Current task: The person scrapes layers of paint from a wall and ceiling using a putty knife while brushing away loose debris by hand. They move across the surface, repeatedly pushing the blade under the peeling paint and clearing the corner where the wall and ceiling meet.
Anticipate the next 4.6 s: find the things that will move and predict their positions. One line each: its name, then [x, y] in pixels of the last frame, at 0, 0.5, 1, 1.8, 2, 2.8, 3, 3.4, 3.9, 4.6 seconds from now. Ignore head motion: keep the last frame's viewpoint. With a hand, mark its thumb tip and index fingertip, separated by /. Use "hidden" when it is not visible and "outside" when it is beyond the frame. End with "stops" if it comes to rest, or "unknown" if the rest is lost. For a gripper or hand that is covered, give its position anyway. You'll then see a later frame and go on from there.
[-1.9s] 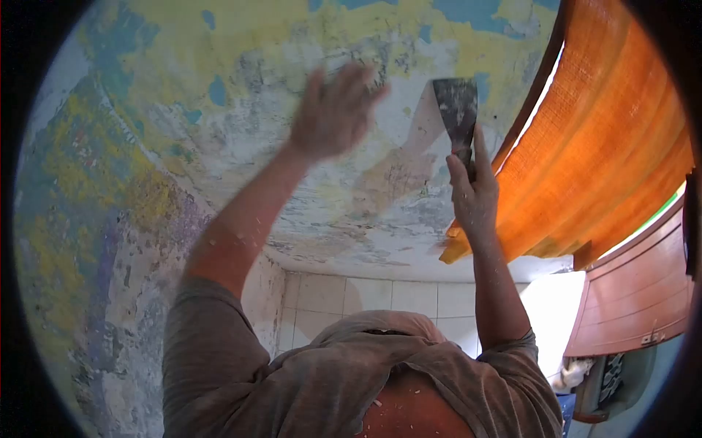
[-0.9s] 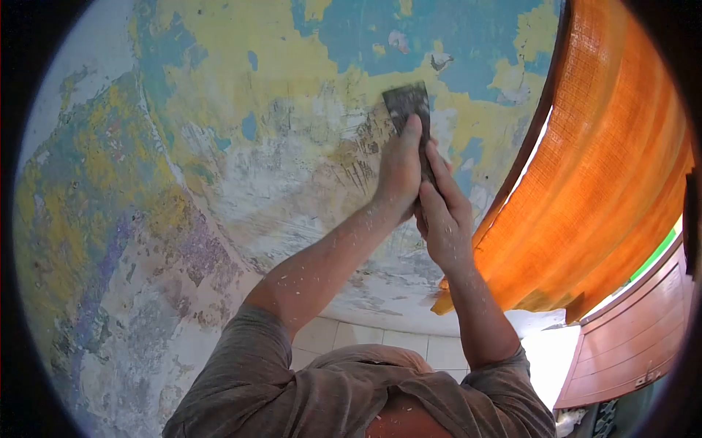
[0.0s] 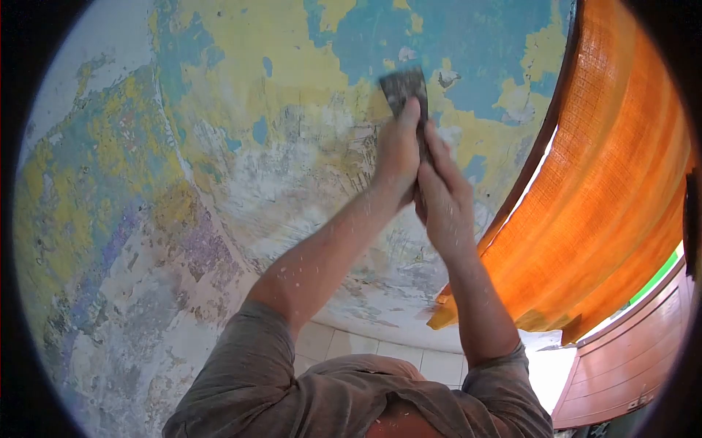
metal putty knife with dark handle: [412, 118] [410, 89] [407, 110] [407, 50] [395, 53] [343, 11] outside outside outside outside
left hand: [411, 102]/[430, 125] [404, 65]/[425, 87] [402, 96]/[417, 109] [401, 18]/[424, 44] [388, 28]/[402, 49] [328, 18]/outside outside outside outside outside
right hand: [425, 169]/[427, 133] [419, 139]/[419, 105] [412, 172]/[411, 130] [410, 94]/[414, 51] [401, 107]/[403, 69] outside outside outside outside unknown

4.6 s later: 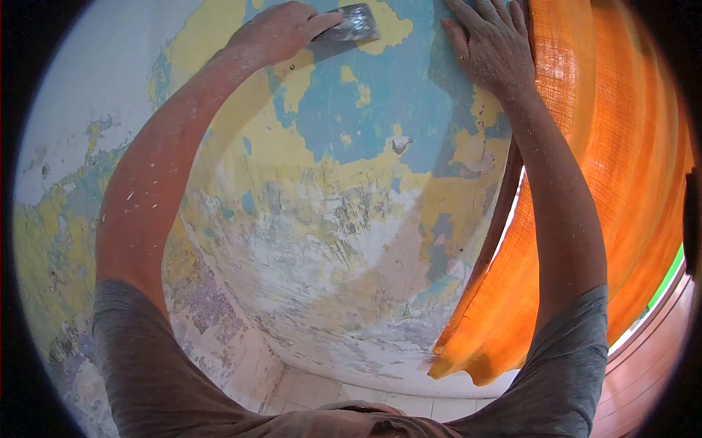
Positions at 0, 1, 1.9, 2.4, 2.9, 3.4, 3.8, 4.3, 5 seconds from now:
metal putty knife with dark handle: [329, 28] [412, 12] [336, 25] outside [327, 42] [314, 32] [343, 41] [331, 14] [330, 29]
left hand: [297, 28]/[331, 16] [394, 9]/[380, 14] [311, 29]/[328, 12] [375, 2]/outside [322, 50]/[335, 28] [324, 25]/[329, 1] [355, 39]/[374, 11] [344, 13]/outside [360, 36]/[373, 10]

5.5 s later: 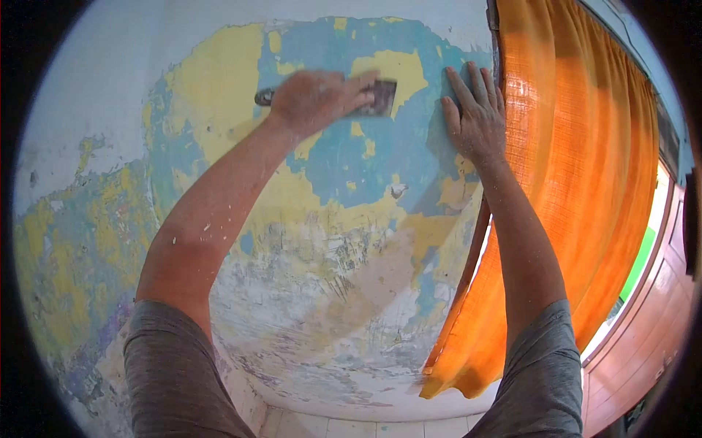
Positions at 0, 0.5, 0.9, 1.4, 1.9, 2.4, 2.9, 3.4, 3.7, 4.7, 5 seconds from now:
metal putty knife with dark handle: [347, 97] [346, 109] [349, 115] [342, 96] [336, 113] [325, 170] [339, 161] [344, 164] [351, 150] [350, 92] [356, 86]
left hand: [365, 100]/[372, 74] [369, 107]/[335, 103] [375, 116]/[344, 100] [367, 97]/[335, 94] [361, 113]/[329, 107] [329, 166]/[339, 139] [343, 159]/[353, 139] [350, 158]/[362, 140] [354, 148]/[366, 131] [375, 83]/[389, 64] [374, 83]/[392, 59]

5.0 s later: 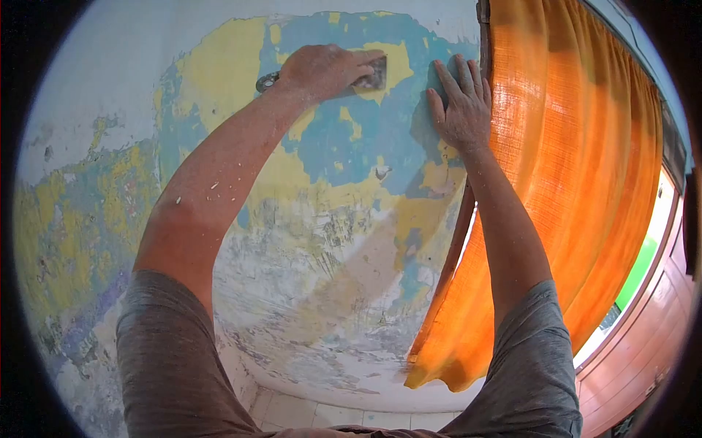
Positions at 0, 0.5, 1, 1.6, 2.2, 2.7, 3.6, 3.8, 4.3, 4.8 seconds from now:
metal putty knife with dark handle: [344, 74] [340, 73] [347, 136] [388, 110] [390, 79] [370, 68] [409, 67] [425, 78] [403, 49] [424, 66]
left hand: [361, 72]/[379, 50] [357, 69]/[366, 49] [352, 130]/[343, 105] [374, 105]/[369, 111] [394, 174]/[390, 137] [394, 177]/[390, 140] [390, 179]/[391, 144] [390, 180]/[390, 145] stops
right hand: [432, 90]/[440, 61] [432, 89]/[439, 61] [410, 168]/[412, 133] [400, 140]/[401, 118] [396, 86]/[393, 75] [390, 74]/[380, 65] [418, 79]/[421, 64] [431, 86]/[434, 76] [412, 59]/[413, 48] [434, 80]/[432, 61]

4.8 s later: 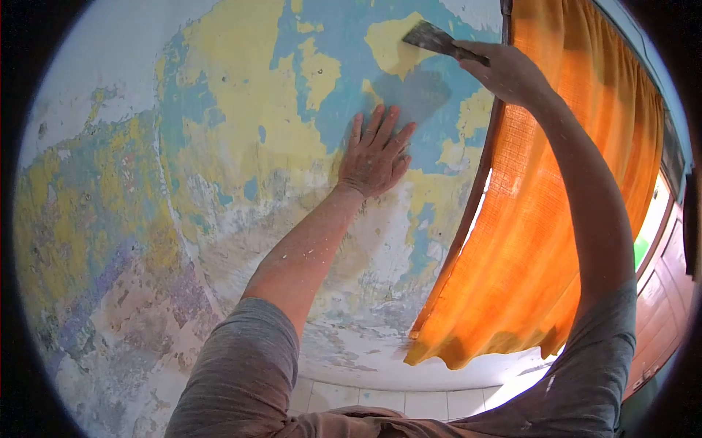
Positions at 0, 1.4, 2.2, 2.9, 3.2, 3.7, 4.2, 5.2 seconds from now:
metal putty knife with dark handle: [452, 48] [436, 65] [455, 119] [422, 107] [421, 107] [400, 108] [445, 85] [427, 80]
left hand: [407, 159]/[412, 125] [394, 174]/[401, 141] [391, 184]/[404, 157] [385, 196]/[402, 173] stops
right hand: [462, 62]/[458, 44] [454, 75]/[442, 60] [469, 134]/[464, 115] [433, 106]/[437, 102] [430, 104]/[433, 97] [415, 107]/[411, 97] [456, 84]/[456, 79] [435, 85]/[431, 74]

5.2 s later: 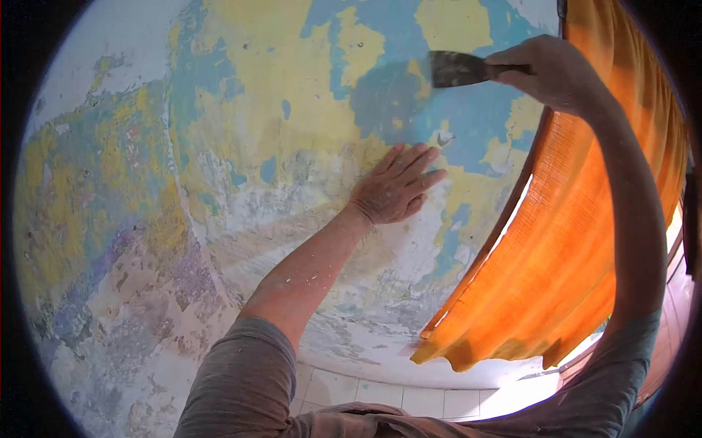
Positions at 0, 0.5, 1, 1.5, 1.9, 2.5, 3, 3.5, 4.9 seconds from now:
metal putty knife with dark handle: [487, 70] [402, 52] [292, 73] [261, 71] [274, 64] [244, 84] [226, 82] [234, 82] [224, 107]
left hand: [421, 195]/[441, 173] [421, 195]/[438, 169] [397, 204]/[412, 176] [359, 196]/[368, 161] [353, 191]/[361, 158] [244, 187]/[249, 161] unknown
right hand: [497, 77]/[491, 65] [410, 50]/[411, 48] [301, 74]/[311, 67] [273, 68]/[276, 60] [298, 64]/[289, 56] [255, 92]/[253, 81] [232, 91]/[239, 80] [242, 88]/[244, 78] [230, 117]/[236, 106]

